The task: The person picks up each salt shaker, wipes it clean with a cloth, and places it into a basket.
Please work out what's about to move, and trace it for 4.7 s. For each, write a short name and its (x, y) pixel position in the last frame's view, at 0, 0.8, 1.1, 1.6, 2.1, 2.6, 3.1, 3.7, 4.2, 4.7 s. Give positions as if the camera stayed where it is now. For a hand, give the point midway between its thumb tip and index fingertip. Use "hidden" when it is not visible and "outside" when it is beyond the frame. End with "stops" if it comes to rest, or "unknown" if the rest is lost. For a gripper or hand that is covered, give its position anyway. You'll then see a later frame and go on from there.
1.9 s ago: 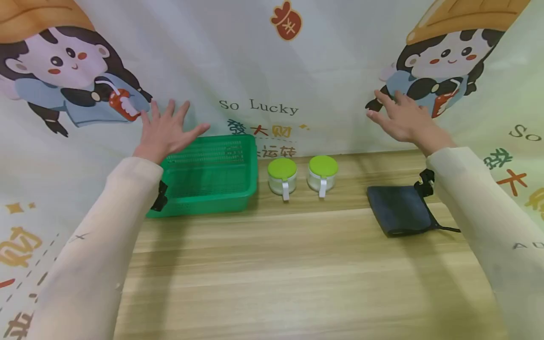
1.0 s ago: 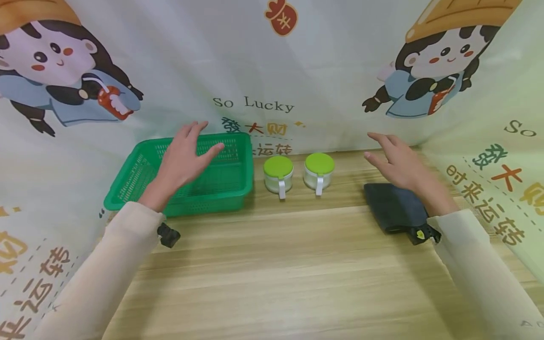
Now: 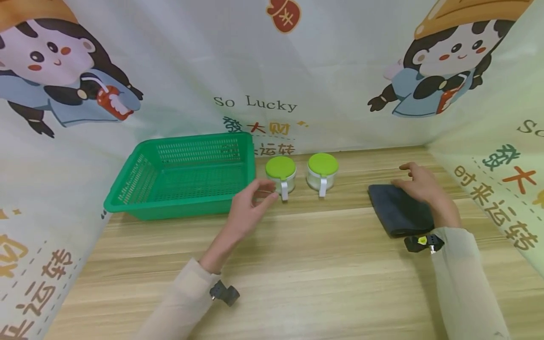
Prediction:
dark blue-gray cloth: (400, 210) (403, 210) (402, 206) (404, 194) (413, 171) (420, 162) (422, 160) (413, 163) (402, 166) (388, 175)
left hand: (270, 187) (294, 186) (299, 181) (307, 179) (309, 179) (316, 181) (318, 181) (315, 184) (309, 187) (301, 183)
right hand: (380, 173) (401, 196) (399, 190) (396, 173) (409, 152) (419, 141) (422, 138) (412, 140) (400, 143) (389, 141)

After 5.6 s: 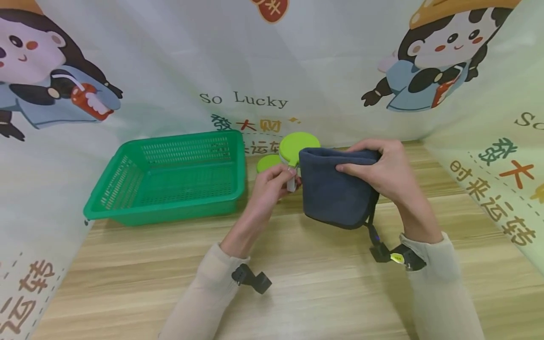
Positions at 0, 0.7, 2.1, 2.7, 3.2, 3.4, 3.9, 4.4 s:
dark blue-gray cloth: (337, 187) (326, 190) (326, 204) (324, 207) (325, 204) (325, 202) (326, 209) (323, 198)
right hand: (330, 162) (322, 171) (298, 181) (296, 184) (297, 183) (298, 181) (297, 186) (300, 176)

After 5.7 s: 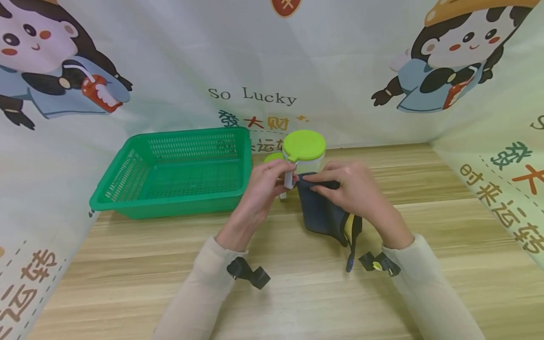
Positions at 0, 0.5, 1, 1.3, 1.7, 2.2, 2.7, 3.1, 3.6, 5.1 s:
salt shaker with green lid: (304, 155) (305, 155) (304, 155) (303, 155) (300, 153) (298, 153) (297, 157) (299, 158) (298, 157) (291, 153)
dark blue-gray cloth: (327, 207) (327, 208) (321, 199) (322, 198) (321, 196) (321, 205) (318, 200) (320, 210) (319, 205) (317, 196)
left hand: (288, 169) (288, 169) (286, 169) (286, 168) (284, 166) (281, 166) (280, 169) (282, 171) (280, 170) (275, 168)

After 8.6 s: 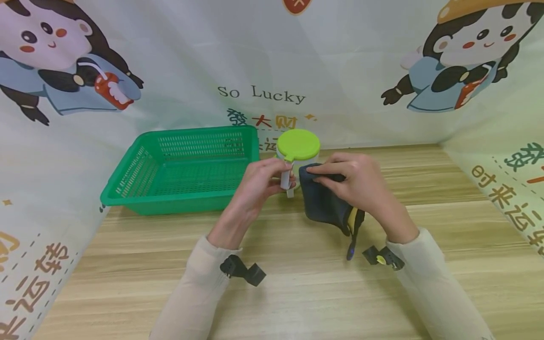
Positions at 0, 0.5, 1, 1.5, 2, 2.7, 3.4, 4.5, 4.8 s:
dark blue-gray cloth: (327, 196) (331, 204) (329, 193) (327, 208) (329, 193) (332, 204) (333, 205) (333, 199) (332, 206)

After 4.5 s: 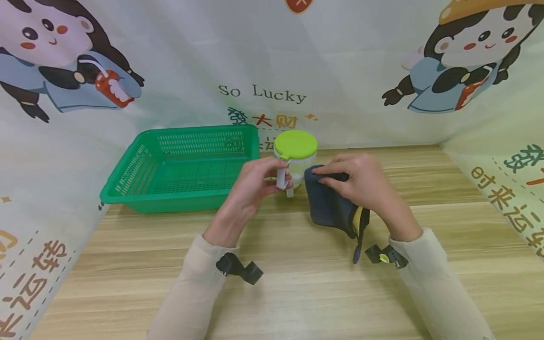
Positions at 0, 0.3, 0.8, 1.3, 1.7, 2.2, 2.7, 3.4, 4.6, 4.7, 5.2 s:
salt shaker with green lid: (296, 155) (294, 154) (296, 155) (296, 154) (296, 154) (297, 154) (298, 156) (298, 155) (305, 161) (306, 160) (309, 164)
dark blue-gray cloth: (333, 199) (332, 206) (335, 191) (335, 205) (336, 194) (339, 198) (342, 190) (342, 195) (338, 183) (336, 189) (340, 186)
right hand: (307, 177) (305, 183) (311, 168) (307, 182) (311, 172) (312, 174) (317, 166) (316, 168) (324, 152) (323, 156) (326, 152)

